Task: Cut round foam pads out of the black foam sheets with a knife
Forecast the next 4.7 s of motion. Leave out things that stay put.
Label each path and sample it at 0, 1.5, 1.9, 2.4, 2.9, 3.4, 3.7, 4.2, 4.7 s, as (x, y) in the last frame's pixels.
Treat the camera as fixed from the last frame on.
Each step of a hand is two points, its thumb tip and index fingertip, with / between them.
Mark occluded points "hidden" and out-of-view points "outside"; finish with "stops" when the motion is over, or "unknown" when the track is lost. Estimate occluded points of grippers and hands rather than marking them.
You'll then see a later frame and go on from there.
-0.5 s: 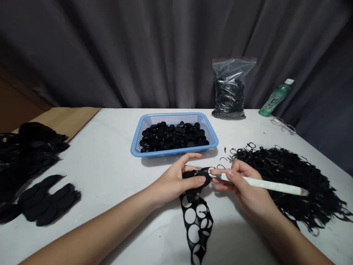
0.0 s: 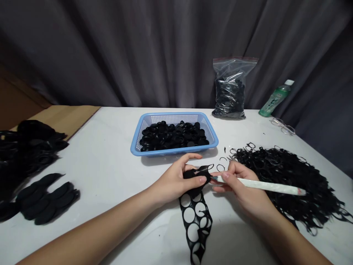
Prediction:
white craft knife: (259, 185) (262, 178) (255, 172) (253, 175) (257, 179) (262, 190) (258, 203) (254, 194) (281, 195)
perforated black foam sheet: (196, 212) (202, 206) (200, 212) (197, 209) (197, 210) (197, 210) (197, 212) (200, 211) (198, 202)
round black foam pad: (202, 177) (195, 127) hidden hidden hidden hidden hidden hidden hidden
round black foam pad: hidden hidden hidden (209, 177) (208, 178) (206, 179) (208, 184) (199, 177) (197, 168)
left hand: (208, 178)/(203, 159) (204, 131)/(202, 122) (216, 188)/(213, 160) (209, 178)/(201, 152) (209, 177)/(198, 151) (210, 178)/(199, 153) (212, 186)/(211, 169) (204, 180)/(201, 180) (201, 166)/(197, 172)
right hand: (220, 171)/(229, 182) (226, 163)/(234, 172) (231, 162)/(236, 165) (226, 166)/(234, 173) (224, 168)/(233, 178) (218, 173)/(228, 183) (219, 173)/(222, 183) (223, 166)/(227, 177) (253, 154)/(253, 163)

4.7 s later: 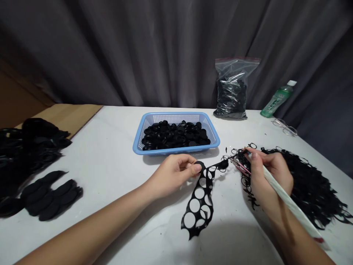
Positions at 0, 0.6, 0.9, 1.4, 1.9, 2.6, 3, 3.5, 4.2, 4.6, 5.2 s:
white craft knife: (284, 195) (302, 202) (294, 204) (218, 225) (220, 220) stops
pink thread snips: (242, 168) (242, 168) (242, 168) (242, 168) (242, 165) (254, 152) (256, 161) (230, 185) stops
perforated black foam sheet: (200, 201) (252, 151) (241, 183) (197, 213) stops
round black foam pad: (199, 167) (201, 190) (200, 186) (196, 181) (197, 178) (200, 178) (202, 176) (208, 184) (210, 188) stops
left hand: (203, 165)/(199, 171) (208, 190)/(203, 199) (204, 189)/(199, 190) (190, 191)/(194, 182) (201, 184)/(197, 181) (207, 182)/(200, 181) (211, 183)/(205, 173) (212, 192)/(215, 181) (213, 196)/(219, 185) (212, 196)/(219, 184) (213, 194)/(222, 182)
right hand: (255, 154)/(255, 163) (268, 151)/(271, 163) (260, 174)/(263, 186) (204, 195)/(191, 195) (241, 166)/(243, 167) (253, 154)/(255, 158) (255, 169)/(251, 169) (230, 193)/(228, 193) (230, 198)/(229, 197) (231, 198)/(231, 195) (231, 198)/(231, 199)

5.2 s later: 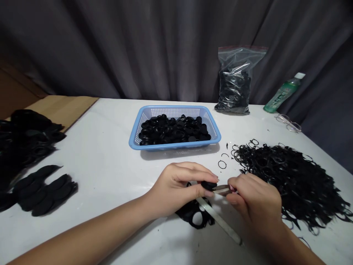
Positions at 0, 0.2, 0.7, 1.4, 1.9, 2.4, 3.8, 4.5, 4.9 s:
pink thread snips: (229, 189) (229, 189) (229, 188) (232, 185) (229, 186) (233, 181) (234, 191) (231, 192) (231, 190)
left hand: (211, 193)/(222, 182) (212, 192)/(223, 182) (212, 192)/(222, 180) (213, 191)/(220, 178) (213, 192)/(221, 181) (215, 190)/(217, 175) (215, 195)/(216, 182) (211, 194)/(220, 184) (210, 191)/(219, 183)
right hand: (232, 199)/(230, 197) (230, 199)/(230, 197) (228, 197)/(229, 194) (234, 193)/(231, 192) (229, 193)/(231, 195) (236, 183)/(232, 189) (229, 197)/(231, 198) (223, 198)/(231, 200) (223, 194)/(233, 199)

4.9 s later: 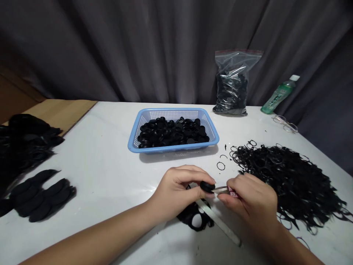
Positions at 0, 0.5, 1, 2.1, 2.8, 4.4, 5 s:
white craft knife: (218, 221) (218, 221) (218, 221) (223, 194) (219, 191) (293, 242) (274, 199)
pink thread snips: (229, 191) (222, 166) (221, 167) stops
perforated black foam sheet: (195, 216) (195, 216) (191, 216) (211, 186) (204, 185) (199, 194) (181, 164)
round black foam pad: (186, 214) (186, 214) (186, 214) (204, 188) (195, 183) (153, 141) (193, 173)
left hand: (210, 193)/(218, 185) (175, 137)/(167, 129) (195, 185)/(180, 193) (203, 186)/(199, 178) (195, 179)/(196, 174) (166, 131)/(163, 126) (197, 172)/(189, 148)
right hand: (222, 195)/(232, 200) (222, 167)/(220, 163) (222, 169)/(219, 159) (215, 182)/(206, 184) (211, 178)/(204, 179) (260, 223)/(236, 208) (239, 185)/(242, 176)

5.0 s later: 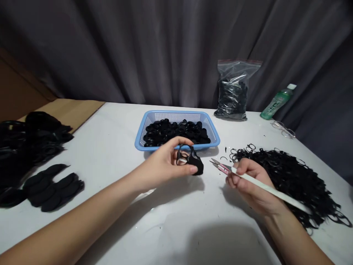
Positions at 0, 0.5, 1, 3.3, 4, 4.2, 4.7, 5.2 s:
white craft knife: (268, 188) (256, 170) (256, 176) (202, 213) stops
pink thread snips: (224, 169) (224, 169) (224, 169) (224, 169) (222, 170) (226, 160) (222, 171) (224, 175)
perforated black foam sheet: (188, 158) (194, 170) (194, 170) hidden hidden hidden hidden hidden
round black foam pad: (197, 167) (206, 179) (205, 180) (205, 188) (198, 177) (199, 176) (204, 181) (204, 181)
left hand: (200, 168)/(193, 147) (209, 183)/(202, 158) (209, 183)/(201, 158) (202, 196)/(203, 189) (201, 182)/(198, 178) (203, 181)/(200, 179) (206, 186)/(208, 182) (205, 186)/(209, 184)
right hand: (238, 181)/(241, 174) (224, 172)/(220, 171) (219, 176)/(214, 177) (200, 185)/(196, 191) (222, 172)/(215, 168) (225, 168)/(223, 170) (217, 184)/(218, 190) (219, 183)/(221, 191)

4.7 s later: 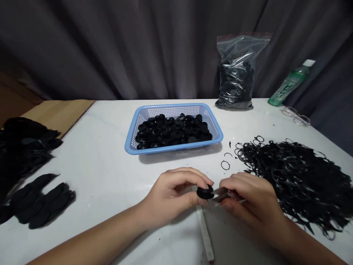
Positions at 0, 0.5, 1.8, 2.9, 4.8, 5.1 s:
white craft knife: (204, 228) (204, 228) (204, 228) (204, 228) (204, 228) (193, 249)
pink thread snips: (227, 194) (230, 197) (242, 155) (215, 181) (216, 199) (216, 199)
round black foam pad: (205, 192) (205, 193) (205, 190) (190, 121) hidden hidden
black foam sheet with uncut round pads: (42, 201) (42, 201) (42, 201) (42, 201) hidden (98, 201)
left hand: (207, 199)/(210, 194) (206, 198)/(211, 196) (208, 205)/(208, 193) (199, 123)/(198, 119) unknown
right hand: (221, 200)/(223, 200) (223, 197)/(226, 200) (238, 156)/(242, 163) (209, 184)/(206, 177) (203, 246)/(179, 235) (208, 220)/(195, 227)

